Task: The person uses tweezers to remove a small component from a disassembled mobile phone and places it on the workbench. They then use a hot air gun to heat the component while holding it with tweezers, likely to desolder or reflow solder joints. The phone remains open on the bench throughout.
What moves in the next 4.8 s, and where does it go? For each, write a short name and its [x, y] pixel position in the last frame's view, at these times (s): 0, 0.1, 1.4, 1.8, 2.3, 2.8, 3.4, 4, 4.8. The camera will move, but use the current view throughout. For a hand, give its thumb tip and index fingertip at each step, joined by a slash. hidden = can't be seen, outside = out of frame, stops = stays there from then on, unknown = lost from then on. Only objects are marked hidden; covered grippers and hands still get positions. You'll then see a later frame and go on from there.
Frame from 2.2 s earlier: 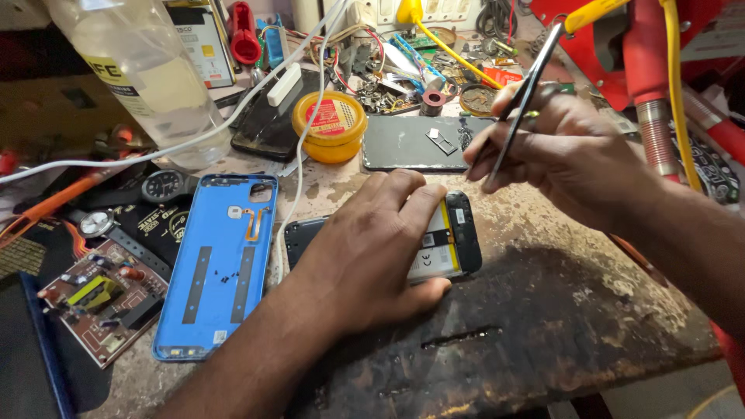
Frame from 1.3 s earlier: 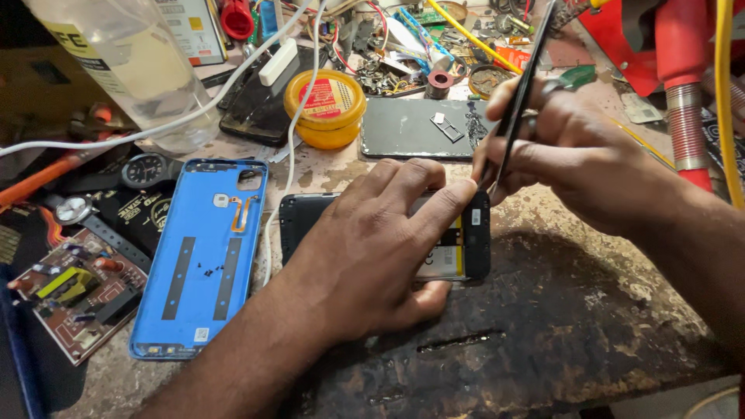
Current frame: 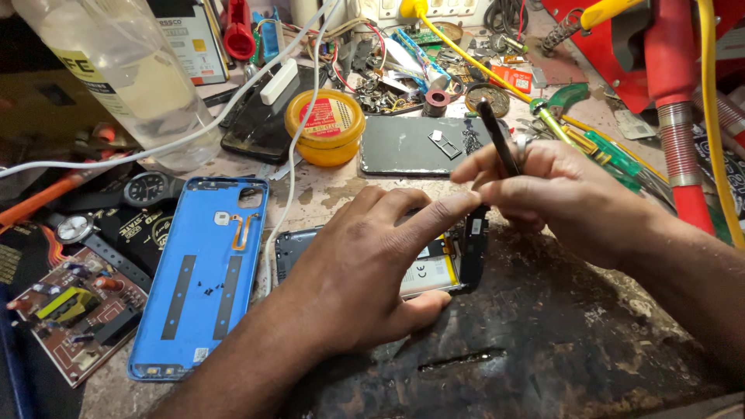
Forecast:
black metal tweezers: [503, 149] [513, 153] [510, 164] [509, 157] [494, 175] [473, 198] stops
opened phone with exposed battery: [410, 258] [408, 258] [393, 255] [393, 255] [393, 255] [403, 262] [396, 263] [377, 252] [380, 253]
black phone speaker module: [475, 244] [473, 244] [200, 216] [227, 221] [214, 242] stops
left hand: [435, 302]/[471, 192] [438, 300]/[466, 189] [181, 249]/[173, 223] [231, 249]/[205, 240] [459, 302]/[407, 225] [435, 323]/[429, 230] [412, 318]/[439, 239] [466, 291]/[430, 246] [444, 261]/[441, 244]
right hand: [493, 194]/[463, 184] [485, 202]/[471, 196] [489, 189]/[472, 173] [498, 184]/[487, 185] [504, 205]/[512, 188] [480, 237]/[484, 218] [482, 257]/[470, 238] [487, 266]/[481, 249] [570, 191]/[570, 182]

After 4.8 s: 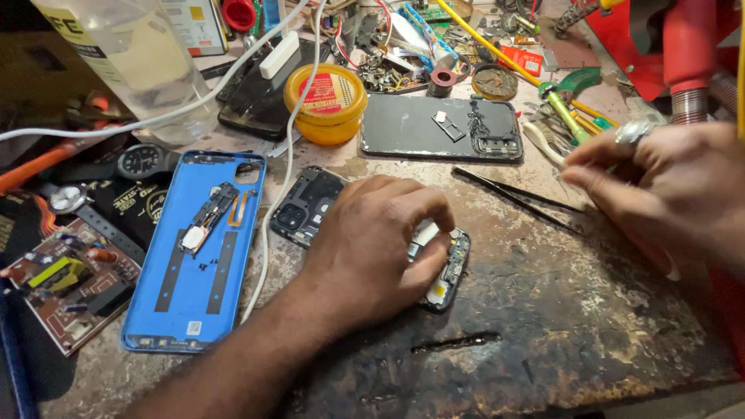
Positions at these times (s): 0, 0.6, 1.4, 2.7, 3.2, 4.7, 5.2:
black metal tweezers: [514, 196] [567, 172] [601, 233] [604, 242] [593, 248] [609, 215] [607, 190]
opened phone with exposed battery: [378, 236] [386, 242] [396, 241] [391, 247] [389, 247] [387, 254] [391, 254]
left hand: [442, 246]/[440, 229] [452, 334]/[442, 243] [449, 325]/[450, 228] [436, 342]/[447, 244] [437, 341]/[447, 244] [448, 351]/[470, 258] [449, 346]/[470, 241]
right hand: [574, 180]/[575, 171] [536, 193]/[525, 191] [553, 247]/[550, 217] [567, 266]/[550, 245] [584, 261]/[553, 250] [565, 241]/[565, 223] [566, 212]/[558, 199]

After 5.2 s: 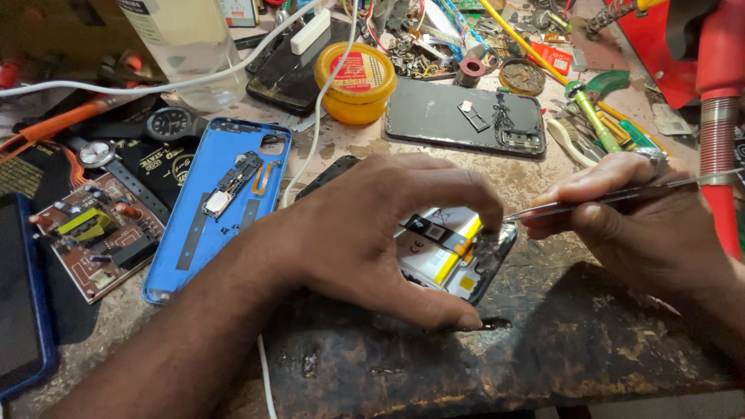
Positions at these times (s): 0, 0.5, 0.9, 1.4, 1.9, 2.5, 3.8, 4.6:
black metal tweezers: [623, 194] [614, 173] [577, 206] [527, 251] [567, 128] [584, 154] [573, 155] [508, 166]
opened phone with exposed battery: [410, 233] [410, 236] [408, 236] [397, 231] [391, 229] stops
small charging circuit board: [495, 246] [495, 246] [495, 246] [477, 246] [499, 194] [493, 197] [494, 194] [441, 110]
left hand: [459, 327]/[487, 229] [452, 317]/[476, 210] [453, 314]/[480, 204] [452, 315]/[480, 199] [475, 203]/[487, 197] [471, 208]/[470, 202] [465, 200]/[468, 191] [419, 127]/[423, 120]
right hand: [579, 213]/[572, 200] [576, 182]/[558, 179] [539, 221]/[524, 209] [503, 275]/[490, 237] [520, 176]/[503, 176] [529, 208]/[520, 196] [524, 200]/[520, 193] [513, 182]/[509, 179]

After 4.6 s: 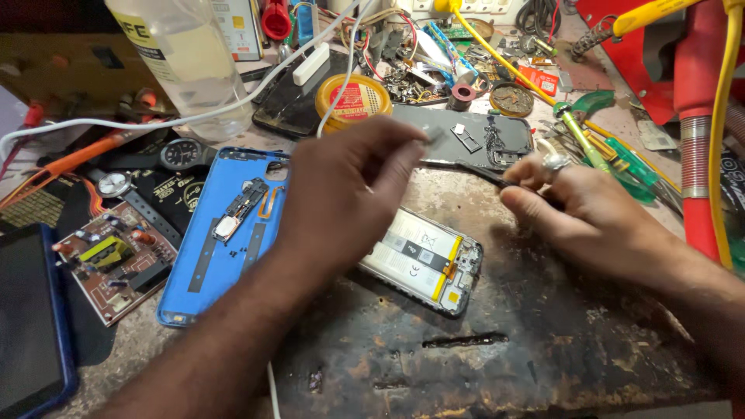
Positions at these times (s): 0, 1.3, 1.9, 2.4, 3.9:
black metal tweezers: [503, 182] [512, 212] [512, 212] [494, 210] [601, 160]
opened phone with exposed battery: [390, 248] [458, 127] stops
small charging circuit board: [432, 136] [305, 5] [387, 128] [426, 185] [445, 192]
left hand: [414, 150]/[418, 142] [286, 22]/[291, 21] [405, 172]/[405, 159] [408, 187]/[413, 184] [426, 184]/[429, 184]
right hand: [508, 197]/[505, 194] [488, 167]/[493, 104] [477, 166]/[475, 115] [492, 228]/[494, 203] [467, 208]/[453, 186]

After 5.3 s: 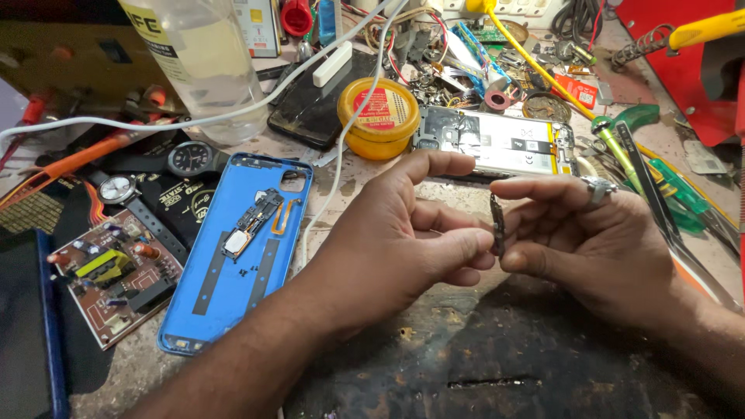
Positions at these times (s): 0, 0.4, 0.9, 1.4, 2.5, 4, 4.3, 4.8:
small charging circuit board: [497, 225] [497, 230] [500, 239] [496, 241] [469, 268] stops
left hand: [480, 238]/[470, 174] [482, 240]/[475, 178] [476, 243]/[468, 177] [474, 248]/[468, 184] [441, 211]/[446, 175] outside outside outside
right hand: [511, 258]/[497, 193] [508, 266]/[502, 197] [503, 284]/[494, 197] [496, 288]/[487, 205] [480, 288]/[468, 218] [513, 164]/[540, 180] [515, 163]/[541, 178] [625, 152]/[636, 144]

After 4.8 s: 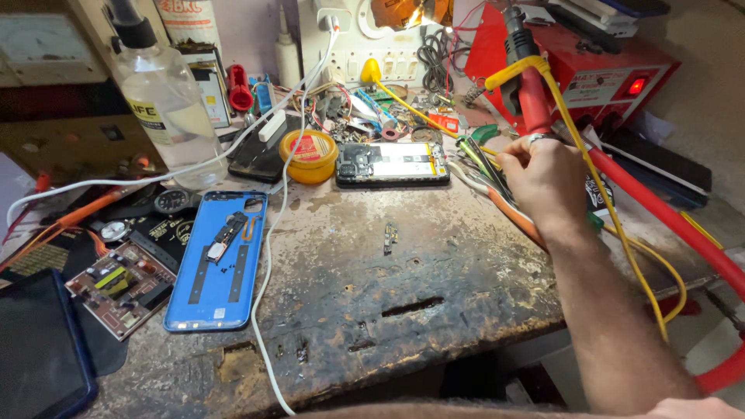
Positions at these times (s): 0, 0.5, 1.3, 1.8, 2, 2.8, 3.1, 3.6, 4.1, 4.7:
black metal tweezers: [494, 170] [464, 119] [359, 117] [374, 133] [368, 125] [338, 142] [303, 113] [182, 71] [265, 84] [392, 159]
red and black hot air gun: [530, 84] [530, 84] [530, 84] [530, 84] [530, 84] [532, 84] [579, 42] [600, 63] [551, 178] [590, 175]
yellow soldering iron cord: [603, 192] [603, 192] [578, 198] [557, 205] [499, 141] stops
right hand: [493, 154]/[500, 148] [481, 134]/[484, 125] [610, 279]/[619, 267] [574, 270]/[600, 276] [586, 212]/[594, 212] [589, 93]/[544, 76] [640, 34]/[612, 28] [622, 155]/[624, 133] [565, 196]/[570, 174] [606, 192]/[599, 173]

